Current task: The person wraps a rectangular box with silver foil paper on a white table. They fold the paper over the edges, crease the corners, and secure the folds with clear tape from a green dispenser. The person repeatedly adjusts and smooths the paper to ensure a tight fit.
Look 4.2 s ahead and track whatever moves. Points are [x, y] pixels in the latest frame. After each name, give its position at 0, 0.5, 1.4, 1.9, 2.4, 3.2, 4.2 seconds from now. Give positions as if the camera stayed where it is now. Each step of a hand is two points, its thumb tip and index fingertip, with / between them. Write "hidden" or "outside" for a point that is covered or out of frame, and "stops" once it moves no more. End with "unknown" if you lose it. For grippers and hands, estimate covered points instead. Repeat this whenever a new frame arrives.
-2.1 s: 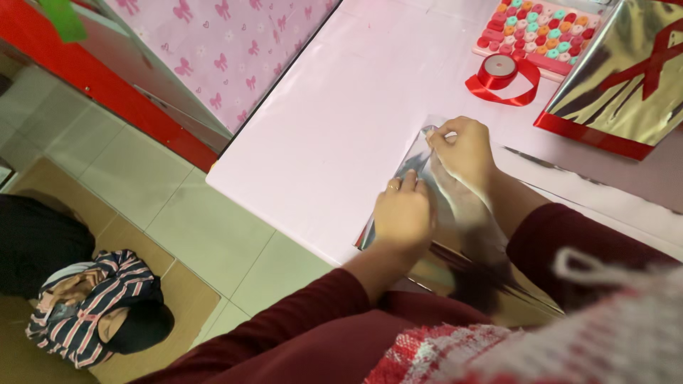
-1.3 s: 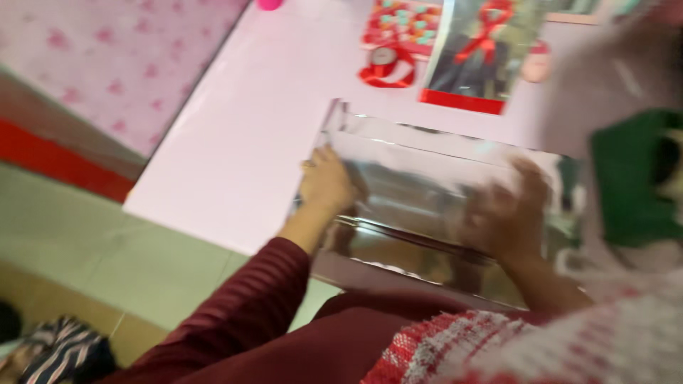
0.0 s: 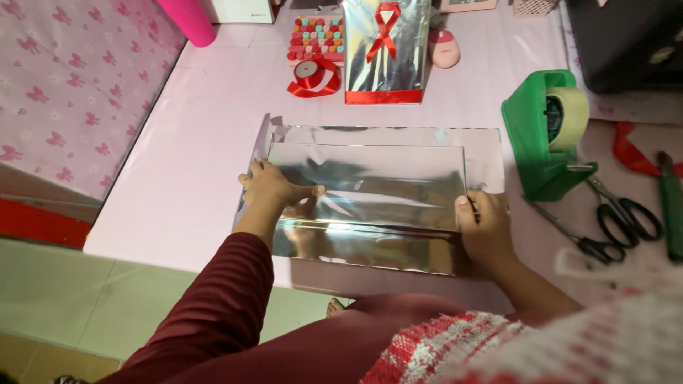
box in silver foil paper: [368, 197] [370, 187] [336, 197] [336, 197] [367, 209] [349, 211] [318, 197]
green tape dispenser: [546, 133] [546, 133] [514, 117] [529, 140] stops
piece of clear tape: hidden hidden hidden hidden [320, 167] [301, 181] [254, 160]
left hand: [323, 196]/[258, 162] [312, 189]/[265, 163] [525, 175]/[512, 158] [495, 176]/[488, 144] [227, 199]/[212, 202] [248, 189]/[252, 188] [263, 212]/[253, 188]
right hand: [462, 201]/[465, 196] [498, 194]/[506, 180] [552, 175]/[542, 168] [569, 161]/[567, 165] [325, 176]/[326, 168] [304, 186]/[305, 177] [256, 162]/[259, 99]

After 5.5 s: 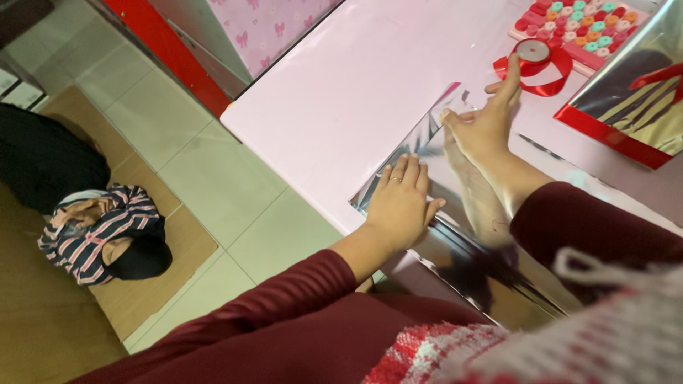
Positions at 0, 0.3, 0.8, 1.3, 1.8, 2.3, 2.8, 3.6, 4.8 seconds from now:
box in silver foil paper: [496, 219] [496, 214] [495, 203] [498, 219] [522, 249] [510, 226] [509, 224] [495, 233] [496, 203]
piece of clear tape: [443, 115] [424, 133] [418, 140] hidden hidden hidden hidden hidden hidden
left hand: [442, 201]/[422, 162] [441, 201]/[421, 164] [442, 195]/[423, 170] [439, 196]/[421, 173] [552, 276]/[584, 225] [601, 353]/[607, 321] [607, 350]/[622, 319] [650, 271]/outside [615, 242]/[637, 231]
right hand: [449, 115]/[515, 60] [435, 137]/[408, 102] [422, 143]/[422, 100] [427, 145]/[451, 94] [676, 295]/outside [623, 326]/[654, 351] [657, 325]/[654, 340] [633, 320]/[632, 326] [545, 318]/[578, 306]

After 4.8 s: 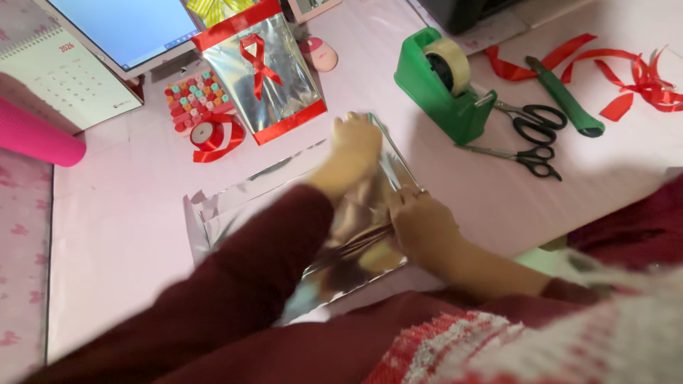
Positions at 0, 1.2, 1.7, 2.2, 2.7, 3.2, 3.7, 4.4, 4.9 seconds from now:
box in silver foil paper: [304, 219] [323, 205] [336, 212] [338, 210] [337, 201] [339, 201] [334, 194] [334, 201] [333, 203]
left hand: [374, 156]/[373, 139] [434, 183]/[409, 131] [433, 199]/[391, 130] [444, 191]/[402, 122] [433, 189]/[406, 135] [440, 192]/[401, 130] [437, 190]/[400, 128] [434, 191]/[391, 123] [435, 193]/[373, 117]
right hand: [399, 235]/[397, 208] [453, 245]/[443, 232] [426, 176]/[414, 153] [397, 123]/[384, 117] [420, 166]/[427, 149] [501, 78]/[504, 81] [516, 87]/[508, 93] [468, 120]/[464, 136] [403, 141]/[417, 154]

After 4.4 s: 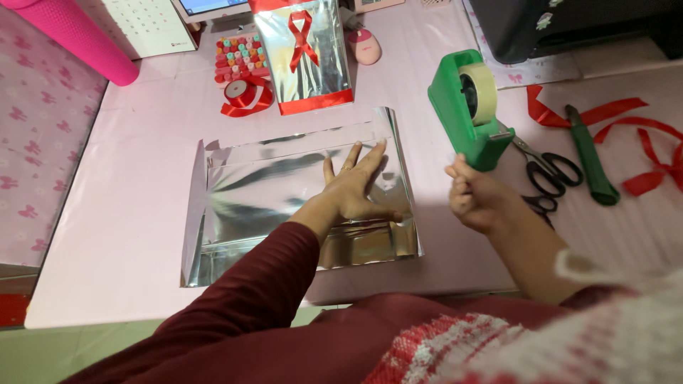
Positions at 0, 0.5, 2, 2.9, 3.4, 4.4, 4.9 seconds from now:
box in silver foil paper: [301, 203] [305, 203] [301, 208] [314, 212] [300, 216] [295, 217] [292, 216]
green tape dispenser: [470, 107] [470, 107] [469, 110] [448, 118] stops
left hand: [396, 223]/[379, 141] [398, 224]/[362, 131] [402, 228]/[372, 139] [311, 174]/[297, 157] [374, 121]/[346, 102] [370, 181]/[364, 153] [367, 175]/[357, 158]
right hand: [462, 159]/[454, 172] [389, 162]/[398, 179] [467, 157]/[497, 147] [419, 174]/[423, 157] [399, 139]/[398, 130] [386, 103]/[373, 119] [380, 107]/[373, 135]

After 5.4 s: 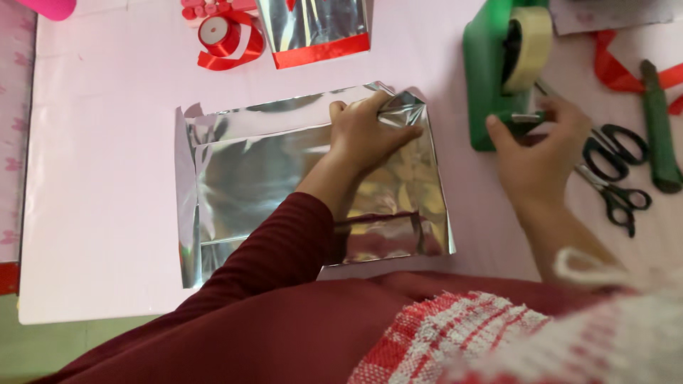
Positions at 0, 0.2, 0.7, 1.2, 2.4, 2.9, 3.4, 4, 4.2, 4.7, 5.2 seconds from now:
box in silver foil paper: [312, 181] [315, 181] [314, 180] [310, 190] [304, 195] [302, 195] [303, 194] [299, 197] [296, 195] [290, 194] [283, 196]
green tape dispenser: [505, 69] [508, 62] [479, 82] stops
piece of clear tape: hidden hidden hidden [406, 72] [381, 114] [377, 110] [385, 109] [382, 108] [385, 105] [376, 104] [364, 80]
left hand: [423, 129]/[395, 96] [419, 129]/[395, 109] [415, 127]/[392, 99] [417, 135]/[384, 106] [416, 148]/[382, 136] [414, 151]/[383, 127] [415, 149]/[382, 130] [411, 147]/[378, 125] [415, 146]/[380, 130] [418, 147]/[381, 133] [414, 149]/[379, 125]
right hand: [493, 123]/[544, 99] [497, 110]/[522, 104] [537, 117]/[536, 119] [404, 81]/[414, 47] [381, 121]/[386, 119] [374, 114]/[387, 106] [396, 112]/[391, 101] [383, 111]/[403, 114] [386, 107]/[403, 108] [375, 107]/[385, 111] [363, 71]/[370, 93]

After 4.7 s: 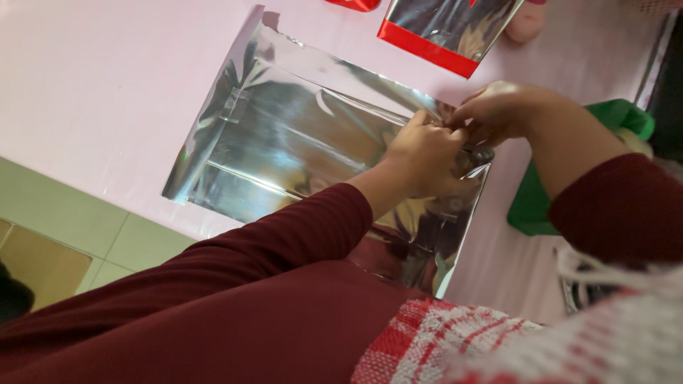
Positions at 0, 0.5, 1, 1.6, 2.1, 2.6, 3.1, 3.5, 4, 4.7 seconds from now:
box in silver foil paper: [329, 158] [329, 160] [342, 168] [345, 171] [346, 164] [348, 165] [347, 161] [346, 164] [350, 165] [363, 163]
piece of clear tape: [450, 119] [457, 91] [464, 112] [441, 95] [442, 127] [438, 131] [448, 133] [454, 135] hidden hidden
left hand: [479, 185]/[447, 150] [477, 185]/[454, 143] [470, 187]/[455, 152] [466, 196]/[461, 160] [469, 190]/[459, 155] [474, 189]/[468, 146] [471, 189]/[461, 157] [471, 185]/[459, 155] [476, 182]/[467, 136] [483, 150]/[480, 144]
right hand: [449, 122]/[454, 130] [463, 83]/[453, 106] [473, 148]/[469, 107] [452, 126]/[449, 94] [452, 124]/[454, 134] [449, 141]/[445, 141] [449, 146]/[448, 121] [452, 149]/[448, 110] [486, 118]/[474, 98] [491, 149]/[488, 140]

